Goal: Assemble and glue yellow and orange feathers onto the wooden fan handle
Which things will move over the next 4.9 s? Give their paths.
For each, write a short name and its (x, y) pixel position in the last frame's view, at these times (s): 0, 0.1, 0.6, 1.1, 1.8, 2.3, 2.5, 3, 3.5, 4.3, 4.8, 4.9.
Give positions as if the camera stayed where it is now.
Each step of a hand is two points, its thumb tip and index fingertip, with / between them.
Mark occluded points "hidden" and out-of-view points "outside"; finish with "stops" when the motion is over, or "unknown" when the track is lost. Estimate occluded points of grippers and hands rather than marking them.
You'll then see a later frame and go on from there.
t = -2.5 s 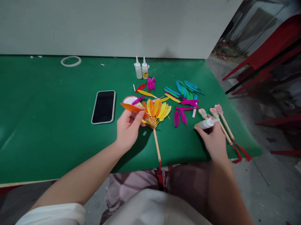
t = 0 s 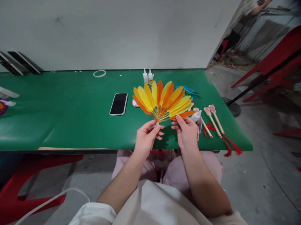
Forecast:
yellow and orange feather fan with wooden handle: (160, 105) (160, 105) (160, 108) (159, 108) (159, 110) (158, 108) (160, 109) (161, 110) (160, 111) (161, 111) stops
left hand: (161, 126)/(157, 121) (161, 126)/(158, 121) (162, 126)/(159, 125) (162, 124)/(158, 126) (162, 126)/(158, 128) (161, 125)/(157, 127) (163, 125)/(159, 128) (164, 126)/(160, 129) (162, 126)/(161, 129) (162, 127)/(163, 130) (164, 127)/(163, 132) (164, 127)/(164, 133)
right hand: (177, 116)/(178, 118) (177, 116)/(178, 118) (176, 116)/(177, 120) (178, 117)/(175, 120) (178, 116)/(175, 121) (174, 120)/(170, 122) (171, 121)/(169, 125) (170, 121)/(169, 126) (169, 122)/(168, 126) (174, 121)/(173, 126) (172, 121)/(171, 122) (172, 121)/(171, 123)

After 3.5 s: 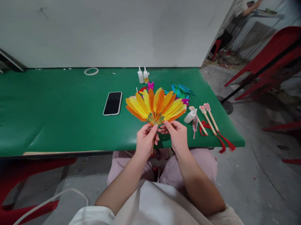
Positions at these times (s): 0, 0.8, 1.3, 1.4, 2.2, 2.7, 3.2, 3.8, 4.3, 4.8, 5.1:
right hand: (165, 122)/(164, 126) (170, 120)/(169, 125) (168, 121)/(167, 122) (168, 120)/(167, 122) (173, 117)/(171, 122) (166, 120)/(164, 125) (168, 119)/(164, 126) (164, 123)/(163, 125) (164, 123)/(164, 126) (163, 123)/(163, 126) (162, 125)/(162, 126)

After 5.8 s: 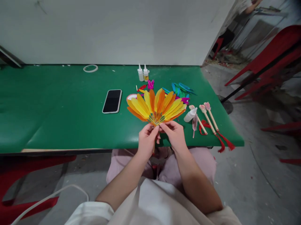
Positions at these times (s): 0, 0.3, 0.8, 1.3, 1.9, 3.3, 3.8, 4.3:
left hand: (161, 126)/(159, 130) (159, 125)/(159, 129) (159, 125)/(159, 126) (153, 123)/(151, 124) (153, 122)/(151, 126) (152, 122)/(151, 126) (143, 120)/(139, 117) (147, 120)/(146, 122)

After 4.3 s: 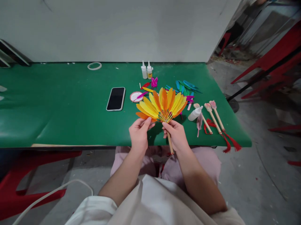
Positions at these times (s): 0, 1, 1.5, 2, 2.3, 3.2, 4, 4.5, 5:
yellow and orange feather fan with wooden handle: (163, 110) (163, 110) (162, 111) (162, 111) (167, 108) (173, 74) (162, 84) (161, 86) (160, 86)
orange feather: (180, 111) (180, 111) (180, 111) (180, 111) (186, 110) (196, 77) (179, 94) (178, 98) (178, 97)
left hand: (151, 118)/(150, 119) (145, 118)/(145, 119) (145, 116)/(146, 120) (142, 115)/(141, 115) (138, 114)/(136, 112) (157, 96)/(158, 101) (159, 101)/(158, 96) (158, 101)/(159, 96) (158, 100)/(159, 102)
right hand: (162, 123)/(163, 124) (162, 123)/(162, 125) (161, 124)/(161, 126) (162, 123)/(162, 126) (166, 120)/(165, 123) (169, 90)/(170, 93) (165, 96)/(165, 97) (161, 98)/(161, 98) (161, 99)/(161, 99)

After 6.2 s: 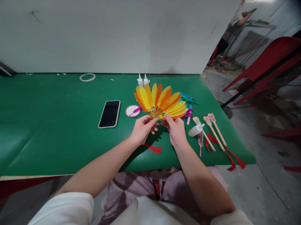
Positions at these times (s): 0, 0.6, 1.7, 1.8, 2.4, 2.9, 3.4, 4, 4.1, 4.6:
yellow and orange feather fan with wooden handle: (159, 106) (160, 109) (150, 106) (148, 105) (150, 108) (149, 106) (156, 109) (155, 110) (157, 111) (155, 113)
orange feather: (178, 117) (180, 120) (168, 112) (167, 111) (168, 111) (167, 107) (174, 113) (173, 115) (175, 116) (172, 112)
left hand: (159, 119)/(157, 122) (159, 119)/(158, 123) (152, 115)/(152, 118) (150, 115)/(151, 116) (153, 115)/(156, 117) (150, 113)/(155, 115) (155, 117)/(158, 119) (151, 115)/(153, 112) (151, 114)/(152, 112) (137, 104)/(137, 105)
right hand: (165, 114)/(164, 114) (165, 115)/(165, 110) (153, 121)/(154, 119) (152, 121)/(155, 119) (147, 128)/(148, 128) (151, 123)/(151, 125) (155, 120)/(155, 122) stops

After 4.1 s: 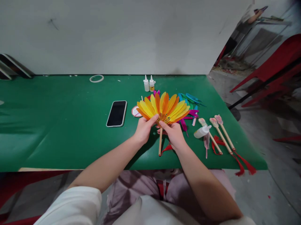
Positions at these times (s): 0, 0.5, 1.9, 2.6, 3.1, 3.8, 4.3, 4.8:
left hand: (157, 114)/(158, 113) (144, 104)/(143, 106) (145, 107)/(140, 99) (148, 109)/(141, 99) (146, 107)/(139, 98) (147, 108)/(140, 99) (147, 107)/(140, 99) (145, 106)/(143, 100)
right hand: (159, 121)/(158, 122) (159, 121)/(159, 123) (160, 122)/(161, 123) (162, 120)/(164, 124) (160, 122)/(161, 126) (160, 121)/(161, 129) stops

